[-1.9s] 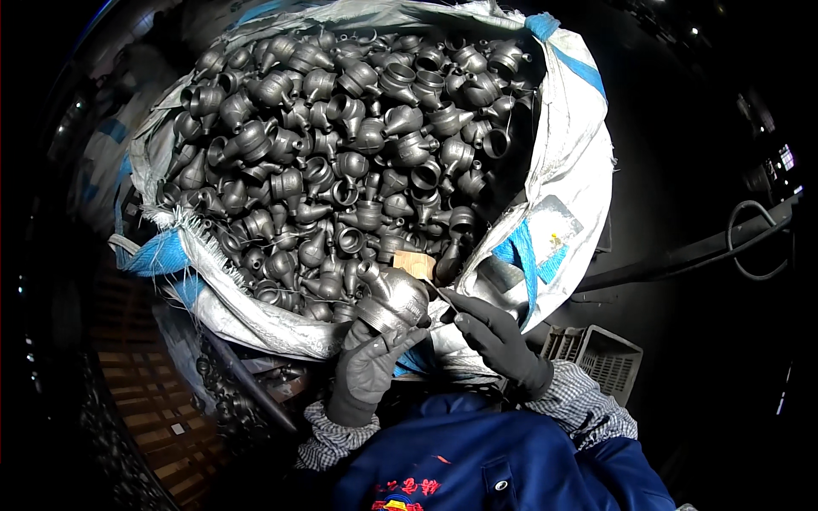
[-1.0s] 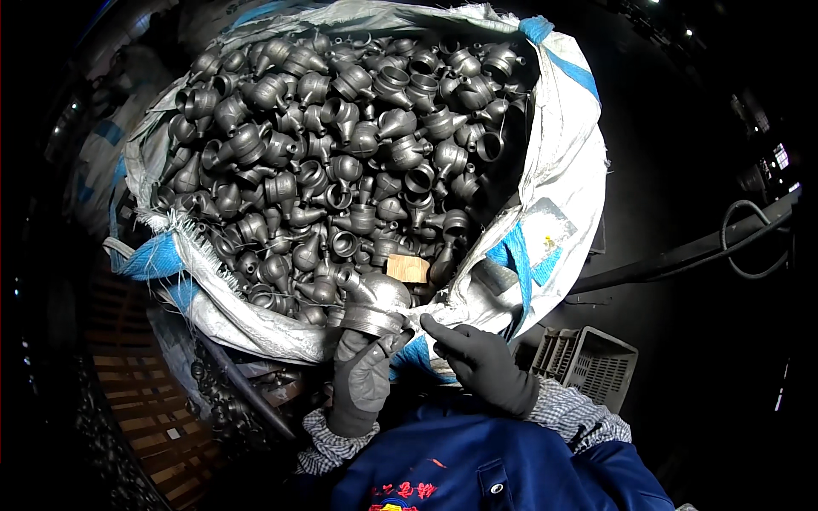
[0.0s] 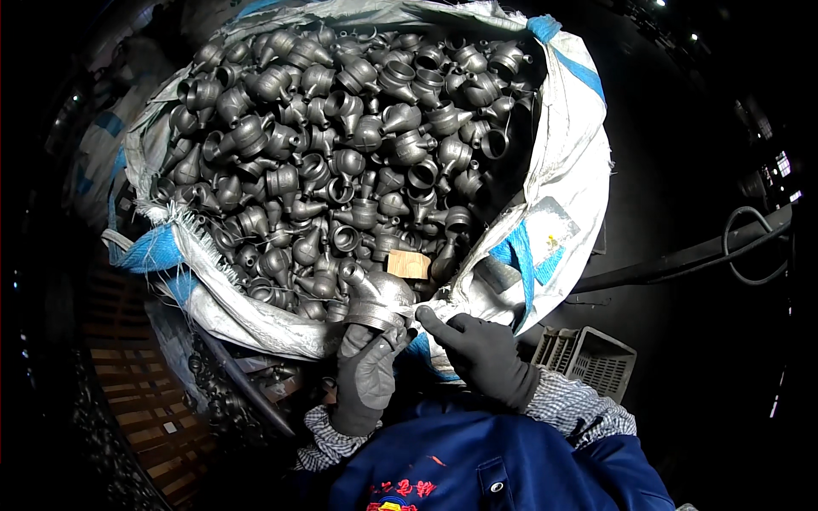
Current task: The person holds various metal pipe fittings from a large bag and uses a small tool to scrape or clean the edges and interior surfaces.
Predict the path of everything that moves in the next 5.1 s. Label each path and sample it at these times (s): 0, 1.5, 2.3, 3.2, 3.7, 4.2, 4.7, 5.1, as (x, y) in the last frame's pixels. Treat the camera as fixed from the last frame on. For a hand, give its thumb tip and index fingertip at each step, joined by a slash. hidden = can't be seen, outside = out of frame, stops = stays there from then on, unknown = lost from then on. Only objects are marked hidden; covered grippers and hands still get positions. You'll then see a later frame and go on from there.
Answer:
small metal scraper blade: (412, 310) (412, 322) (431, 300) (439, 298) (424, 345) (421, 338) (416, 325) (420, 315)
gray metal pipe fitting: (380, 300) (379, 302) (381, 309) (391, 313) (383, 309) stops
left hand: (388, 340)/(384, 317) (389, 342)/(381, 311) (385, 337)/(375, 312) (374, 324)/(378, 315) (384, 345)/(373, 315) (398, 342)/(380, 308) (398, 340)/(377, 308) (395, 335)/(377, 308)
right hand: (451, 349)/(422, 313) (443, 352)/(422, 321) (454, 327)/(437, 308) (457, 326)/(442, 313) (443, 353)/(420, 342) (440, 349)/(418, 335) (435, 354)/(424, 325) (440, 347)/(430, 318)

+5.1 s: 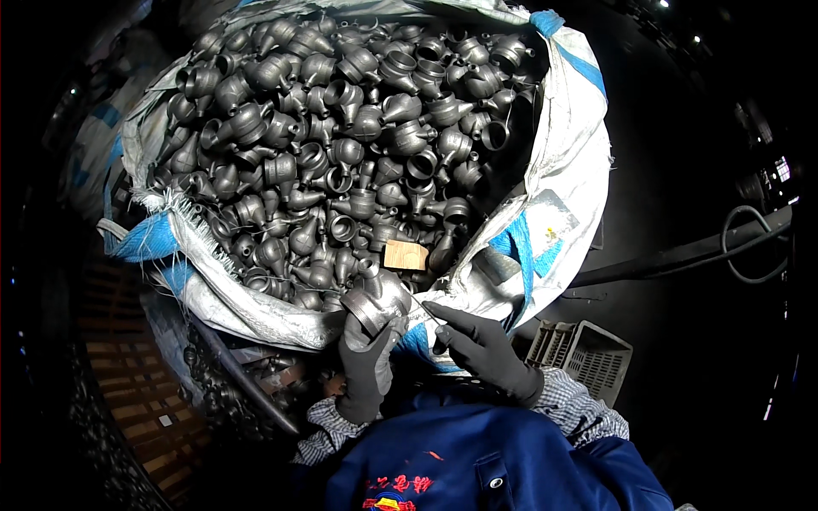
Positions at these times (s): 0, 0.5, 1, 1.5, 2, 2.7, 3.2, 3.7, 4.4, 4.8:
small metal scraper blade: (421, 304) (450, 275) (452, 273) (377, 270) (403, 243) (552, 292) (556, 307) (508, 290) (502, 277) (495, 273)
gray metal pipe fitting: (380, 300) (398, 308) (397, 308) (374, 321) (376, 328) (479, 345) (483, 347) (461, 330) (424, 319) (430, 313)
left hand: (394, 325)/(376, 297) (387, 314)/(389, 311) (401, 337)/(398, 317) (386, 340)/(384, 334) (385, 359)/(383, 323) (426, 346)/(430, 329) (434, 361)/(443, 350) (423, 353)/(420, 335) (387, 343)/(386, 328) (380, 336)/(387, 313)
right hand: (440, 338)/(430, 307) (455, 306)/(443, 288) (441, 302)/(439, 273) (383, 311)/(373, 267) (386, 286)/(381, 262) (520, 310)/(510, 296) (532, 328)/(522, 306) (491, 323)/(493, 293) (476, 304)/(463, 286) (473, 297)/(459, 287)

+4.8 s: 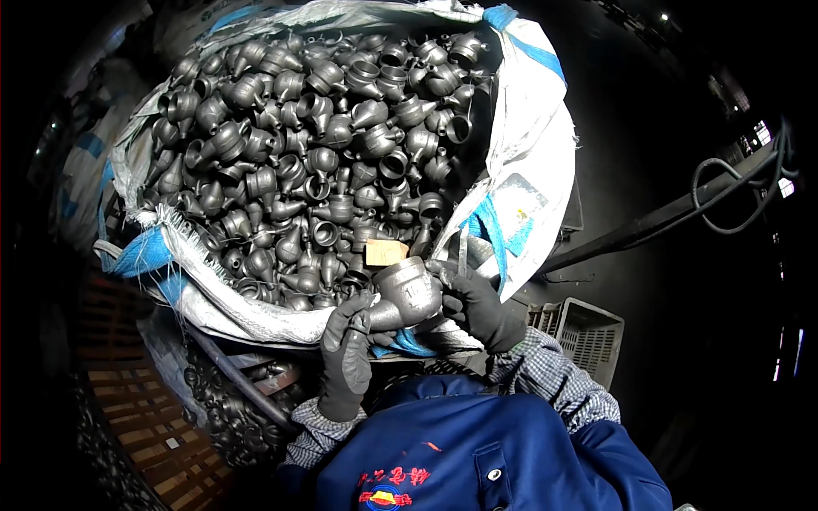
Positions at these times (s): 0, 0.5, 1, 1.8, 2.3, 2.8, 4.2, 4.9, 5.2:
small metal scraper blade: (463, 252) (438, 263) (410, 268) (379, 299) (390, 292) (411, 292) (404, 292) (409, 275) (420, 218)
gray metal pipe fitting: (405, 295) (382, 302) (363, 317) hidden hidden hidden hidden hidden hidden
gray metal pipe fitting: hidden hidden hidden hidden hidden hidden hidden (308, 268) (368, 247)
left hand: (359, 319)/(364, 299) (328, 306)/(335, 296) (307, 315)/(313, 305) (182, 419)/(182, 409) (298, 261)/(294, 249) (291, 321)/(281, 316) (277, 307)/(271, 302) (301, 267)/(293, 249) (359, 263)/(349, 226)
right hand: (445, 276)/(431, 270) (431, 290)/(418, 279) (403, 288)/(394, 299) (395, 316)/(384, 310) (404, 308)/(389, 303) (423, 307)/(410, 298) (417, 309)/(403, 295) (416, 291)/(403, 285) (410, 238)/(409, 228)

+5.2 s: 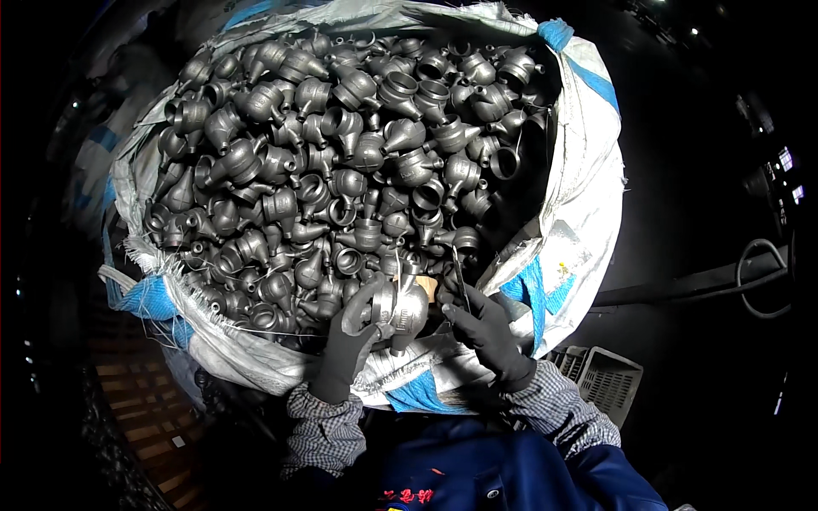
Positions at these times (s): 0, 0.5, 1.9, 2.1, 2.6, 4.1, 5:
small metal scraper blade: (460, 281) (446, 288) (459, 340) (426, 365) (461, 338) (470, 322) (430, 345)
gray metal pipe fitting: (400, 309) (415, 365) (387, 342) (382, 346) (400, 345) (407, 360) (373, 367)
left hand: (390, 329)/(380, 282) (420, 385)/(422, 344) (348, 334)/(384, 319) (342, 336)/(372, 319) (360, 352)/(357, 319) (366, 353)/(362, 344) (341, 336)/(367, 326)
right hand: (448, 308)/(447, 288) (434, 332)/(429, 309) (445, 358)/(437, 345) (417, 399)/(413, 365) (444, 373)/(439, 349) (463, 344)/(445, 343) (426, 368)/(425, 393)

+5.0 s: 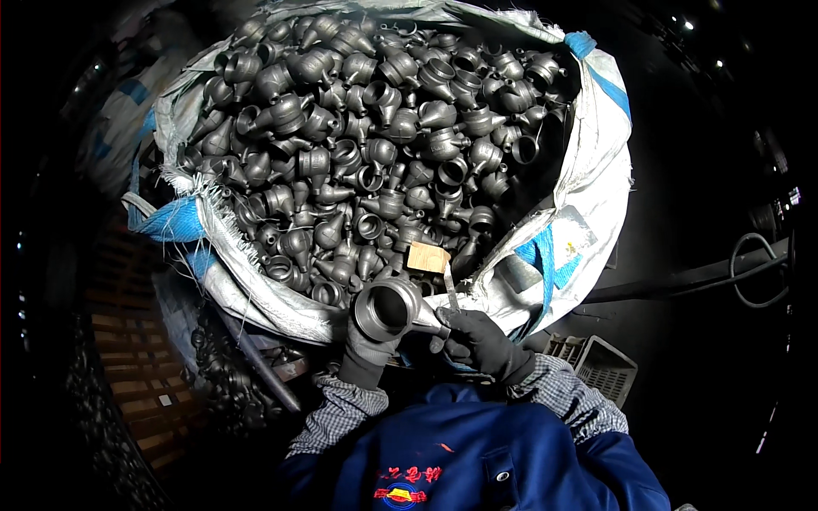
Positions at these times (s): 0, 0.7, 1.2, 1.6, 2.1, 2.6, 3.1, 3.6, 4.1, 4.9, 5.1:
small metal scraper blade: (450, 289) (459, 306) (475, 315) (498, 331) (504, 315) (493, 259) (521, 238) (452, 218) (468, 267) (485, 277) (492, 274)
gray metal pipe fitting: hidden (463, 257) (463, 257) (468, 252) (438, 243) (439, 274) (467, 274) (453, 272) (407, 250) (424, 272) (430, 274)
left hand: (361, 282)/(387, 274) (191, 348)/(190, 344) (418, 235)/(413, 225) (477, 248)/(469, 248) (417, 241)/(415, 236) (391, 276)/(393, 262) (420, 279)/(421, 254) (413, 221)/(424, 212) (366, 237)/(403, 226) (377, 257)/(403, 252) (387, 256)/(399, 246)
right hand: (445, 310)/(441, 337) (460, 330)/(447, 330) (474, 334)/(457, 327) (498, 345)/(484, 335) (499, 327)/(485, 317) (482, 284)/(471, 276) (499, 261)/(492, 264) (452, 249)/(457, 228) (459, 286)/(451, 272) (463, 301)/(459, 282) (474, 298)/(466, 285)

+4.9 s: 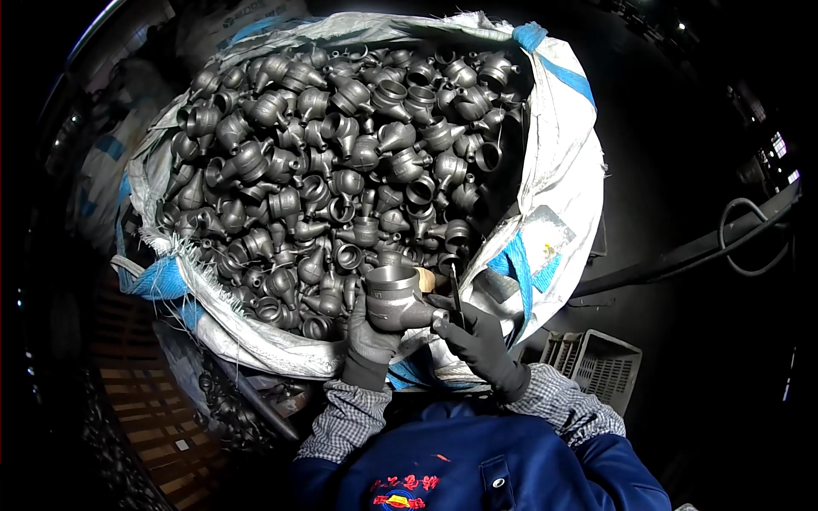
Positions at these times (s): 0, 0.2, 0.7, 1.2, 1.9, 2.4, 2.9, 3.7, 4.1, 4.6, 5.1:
small metal scraper blade: (456, 296) (464, 292) (468, 295) (486, 283) (433, 317) (426, 337) (434, 329) (430, 328) (434, 329) (433, 335) (416, 344)
gray metal pipe fitting: (396, 299) (402, 301) (414, 307) (420, 322) (406, 317) (400, 313) (400, 317) (402, 322) (402, 322) (403, 321) (416, 323)
left hand: (354, 288)/(380, 280) (361, 288)/(373, 276) (376, 299)/(379, 286) (385, 316)/(390, 290) (378, 311)/(390, 314) (374, 316)/(388, 322) (373, 318)/(386, 323) (376, 321)/(384, 314) (378, 321)/(384, 324) (375, 320)/(384, 320) (383, 321)/(399, 325)
right hand: (436, 324)/(432, 304) (448, 319)/(441, 306) (457, 315)/(444, 308) (468, 312)/(458, 307) (464, 356)/(450, 320) (466, 368)/(440, 337) (461, 350)/(443, 326) (463, 356)/(442, 330) (469, 357)/(446, 332) (467, 360)/(447, 335) (437, 366)/(426, 322)

